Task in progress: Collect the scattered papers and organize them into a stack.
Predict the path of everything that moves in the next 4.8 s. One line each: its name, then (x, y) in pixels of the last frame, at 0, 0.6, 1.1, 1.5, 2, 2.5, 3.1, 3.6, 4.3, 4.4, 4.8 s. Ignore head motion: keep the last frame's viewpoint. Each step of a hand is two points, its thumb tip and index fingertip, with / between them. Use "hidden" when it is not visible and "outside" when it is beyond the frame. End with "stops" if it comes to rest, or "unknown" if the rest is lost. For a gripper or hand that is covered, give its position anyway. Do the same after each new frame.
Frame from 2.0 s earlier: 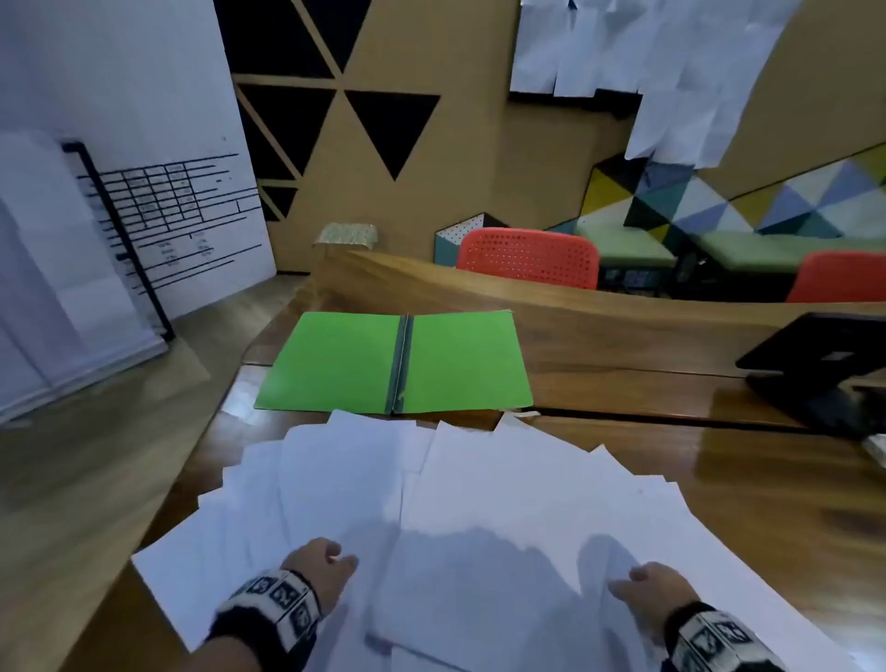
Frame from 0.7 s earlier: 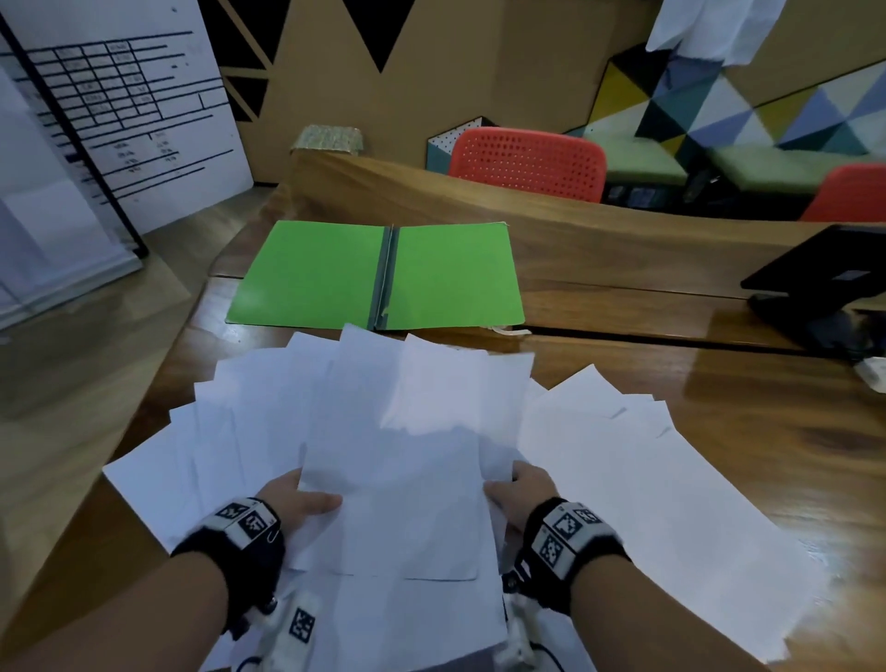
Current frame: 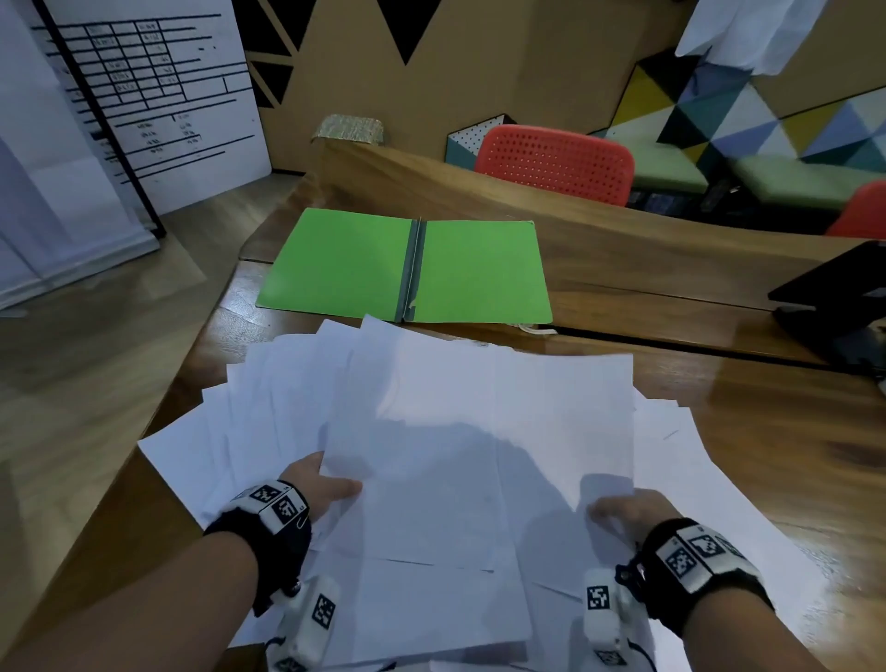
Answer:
stack of white paper sheets: (457, 485) (439, 499) (450, 442) (490, 470) (480, 465) (493, 467) (468, 473) (435, 465) stops
left hand: (357, 484)/(347, 465) (365, 489)/(354, 469) (379, 489)/(391, 440) (325, 460)/(265, 449) (394, 474)/(404, 454) (325, 452)/(264, 447) (410, 459)/(371, 452) (355, 476)/(341, 460) (370, 492)/(359, 468) stops
right hand: (596, 514)/(608, 512) (652, 358)/(658, 353) (531, 458)/(561, 448) (555, 492)/(563, 484) (530, 496)/(542, 486) (544, 489)/(550, 482) (519, 494)/(517, 480) (609, 478)/(648, 473) (617, 512)/(650, 519) (657, 517)/(674, 526) (682, 504)/(710, 506)

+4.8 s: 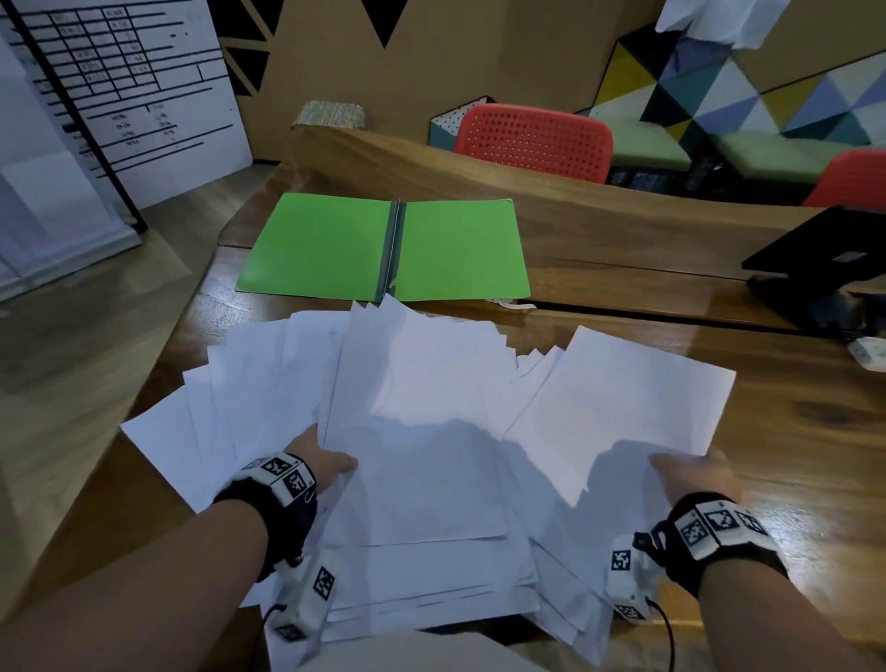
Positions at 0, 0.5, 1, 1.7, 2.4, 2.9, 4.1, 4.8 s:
stack of white paper sheets: (421, 443) (422, 441) (449, 443) (424, 449) (420, 452) (433, 450) (421, 448) (424, 444)
left hand: (353, 461)/(341, 442) (353, 460)/(338, 442) (349, 428)/(336, 434) (356, 465)/(343, 450) (348, 467)/(341, 466) (341, 437)/(333, 446) (356, 460)/(344, 449) (351, 417)/(325, 442)
right hand: (652, 462)/(679, 464) (651, 426)/(657, 423) (550, 413)/(551, 399) (583, 447)/(609, 467) (675, 308)/(695, 292) (563, 328)/(585, 312) (630, 461)/(659, 476) (548, 432)/(548, 407)

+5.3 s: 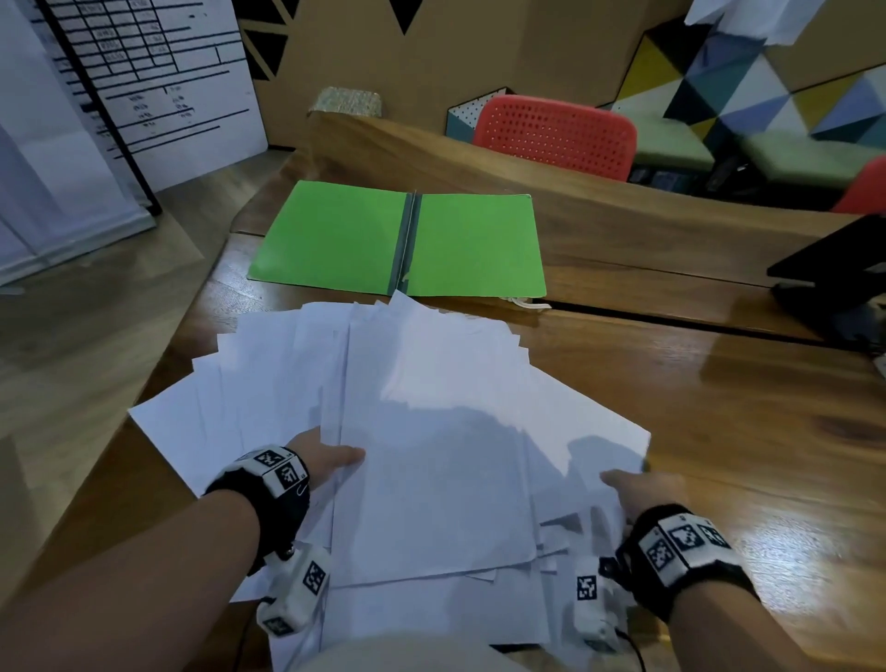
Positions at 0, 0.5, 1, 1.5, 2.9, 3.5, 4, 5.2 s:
stack of white paper sheets: (432, 450) (437, 450) (415, 442) (426, 444) (453, 430) (475, 455) (471, 446) (455, 426)
left hand: (361, 452)/(348, 443) (362, 452)/(347, 442) (332, 450)/(316, 438) (345, 448)/(330, 437) (394, 476)/(406, 448) (352, 449)/(345, 444) (420, 459)/(409, 448) (361, 406)/(355, 397)
right hand: (592, 486)/(622, 503) (576, 469)/(617, 483) (556, 417)/(572, 431) (546, 462)/(570, 466) (498, 457)/(509, 450) (526, 464)/(558, 473) (520, 468)/(531, 477) (510, 453)/(523, 472)

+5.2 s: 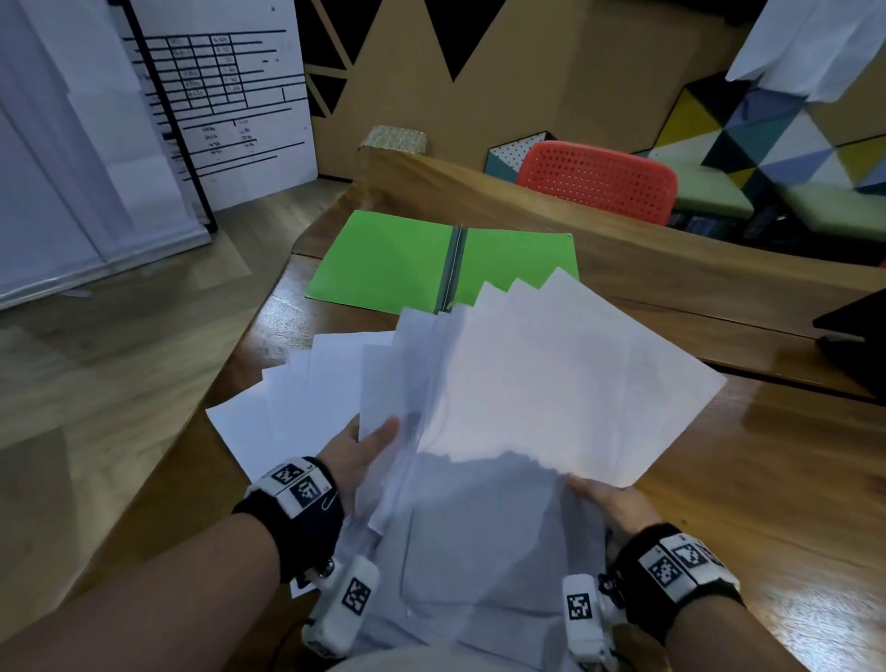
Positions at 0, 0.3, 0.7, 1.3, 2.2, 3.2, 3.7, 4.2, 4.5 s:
stack of white paper sheets: (498, 450) (509, 449) (502, 444) (502, 470) (502, 441) (489, 461) (481, 471) (474, 481) (473, 450)
left hand: (417, 422)/(404, 415) (455, 460)/(444, 422) (465, 460)/(451, 437) (383, 461)/(332, 446) (447, 471)/(442, 445) (332, 462)/(309, 412) (386, 455)/(355, 409) (404, 464)/(385, 428) (418, 461)/(360, 421)
right hand: (550, 483)/(561, 504) (545, 464)/(556, 488) (542, 462)/(563, 450) (559, 503)/(566, 513) (537, 467)/(550, 475) (542, 485)/(564, 493) (543, 475)/(562, 477) (533, 478)/(570, 476) (532, 476)/(536, 474)

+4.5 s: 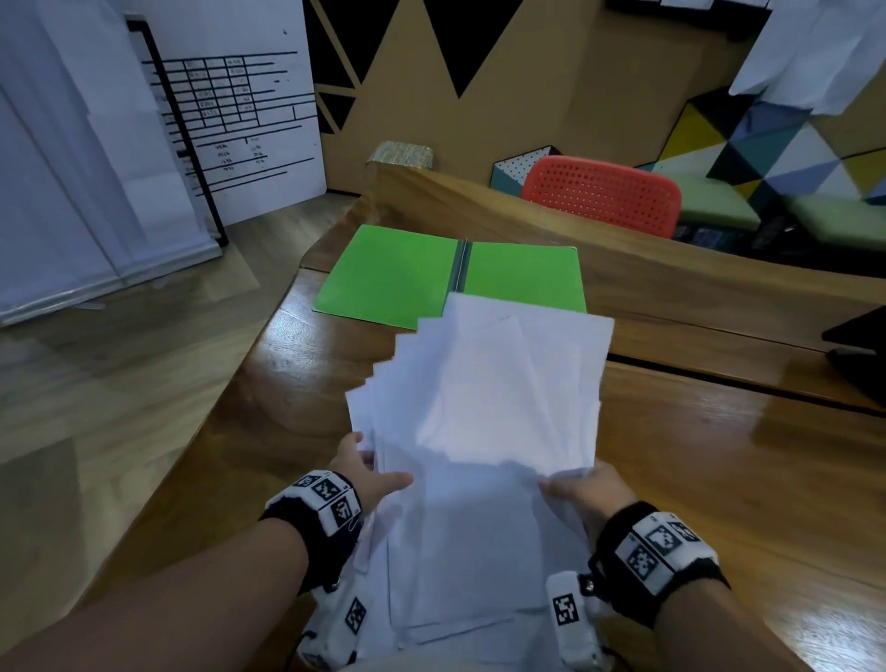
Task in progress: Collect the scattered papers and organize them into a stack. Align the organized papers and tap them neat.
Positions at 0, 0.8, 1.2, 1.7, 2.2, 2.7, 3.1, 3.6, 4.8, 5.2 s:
stack of white paper sheets: (478, 464) (540, 341) (555, 308) (535, 366) (536, 338) (522, 353) (537, 311) (524, 368) (524, 360) (516, 359)
left hand: (422, 475)/(364, 435) (454, 385)/(425, 376) (466, 346)/(454, 323) (469, 413)/(449, 376) (465, 349)/(445, 343) (465, 352)/(446, 309) (477, 317)/(449, 308) (468, 364)/(463, 321) (474, 302)/(456, 249) (452, 249)/(432, 247)
right hand: (537, 491)/(540, 489) (578, 412)/(614, 428) (591, 387)/(610, 359) (595, 411)/(619, 365) (600, 371)/(615, 342) (616, 385)/(614, 342) (606, 328)/(643, 282) (608, 406)/(599, 329) (613, 354)/(645, 295) (614, 361)/(610, 319)

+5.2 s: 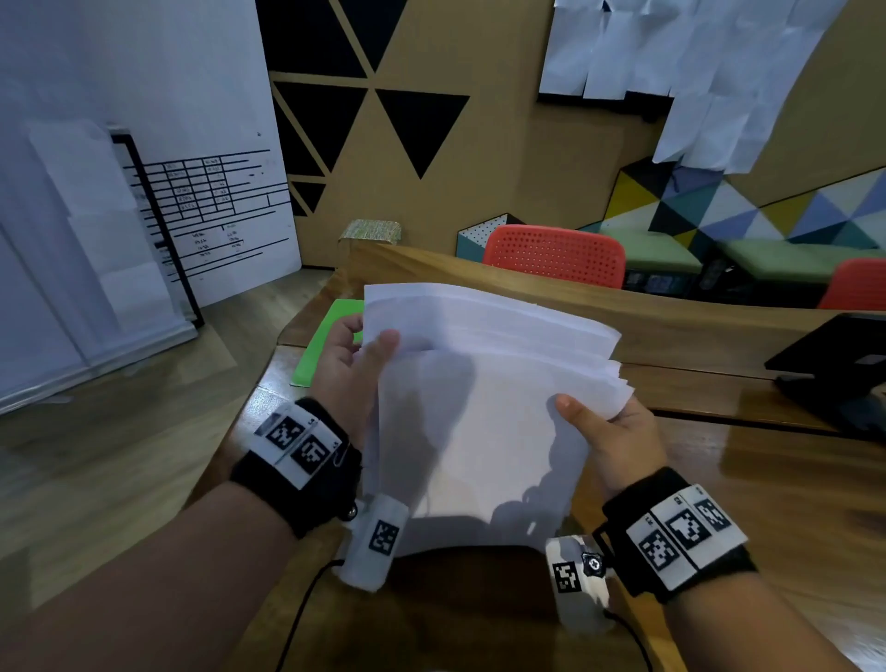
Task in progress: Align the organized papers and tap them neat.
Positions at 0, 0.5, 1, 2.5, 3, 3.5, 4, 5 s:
stack of white paper sheets: (479, 416) (482, 427) (485, 439) (492, 440) (492, 431) (490, 425) stops
left hand: (411, 324)/(396, 322) (435, 360)/(399, 301) (425, 337)/(432, 319) (439, 389)/(425, 369) (425, 387)/(403, 366) (427, 345)/(423, 334) (439, 356)/(421, 330) (439, 369)/(435, 352)
right hand: (560, 409)/(559, 370) (580, 359)/(586, 350) (582, 356)/(571, 342) (603, 370)/(582, 366) (553, 408)/(584, 368) (571, 378)/(599, 341) (569, 383)/(598, 326) (564, 392)/(575, 349)

